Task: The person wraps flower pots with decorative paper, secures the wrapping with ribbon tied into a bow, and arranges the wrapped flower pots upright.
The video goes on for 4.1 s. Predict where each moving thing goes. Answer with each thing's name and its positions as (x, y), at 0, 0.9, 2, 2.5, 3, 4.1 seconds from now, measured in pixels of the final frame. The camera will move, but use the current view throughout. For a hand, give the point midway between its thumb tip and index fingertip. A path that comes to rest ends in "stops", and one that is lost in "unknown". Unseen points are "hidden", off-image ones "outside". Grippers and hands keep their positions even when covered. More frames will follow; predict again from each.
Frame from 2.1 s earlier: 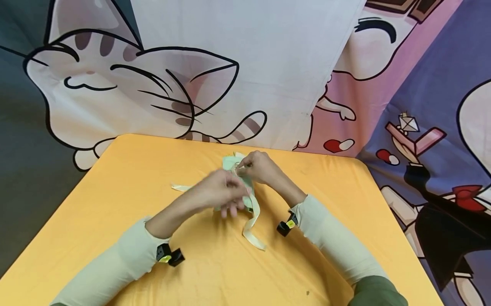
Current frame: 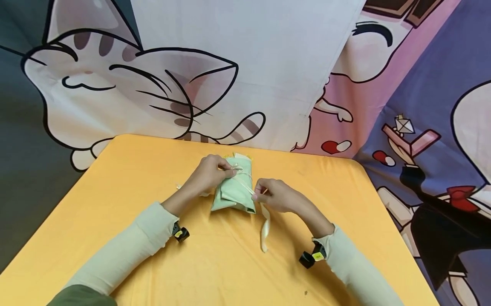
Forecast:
cream ribbon: (242, 181) (238, 175) (237, 174) stops
right hand: (255, 198) (237, 171) (243, 174) (234, 175) (232, 169) (234, 167)

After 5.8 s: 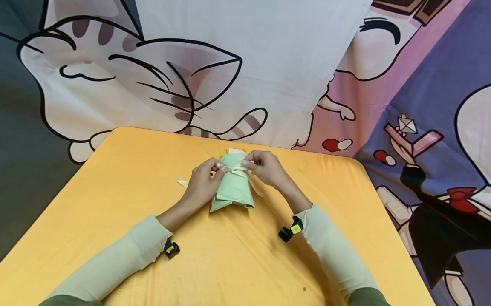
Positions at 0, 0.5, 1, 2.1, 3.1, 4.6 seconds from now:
left hand: (225, 169) (212, 167) (211, 169) (212, 165) (231, 177) unknown
right hand: (241, 165) (251, 167) (254, 171) (253, 172) (239, 177) unknown

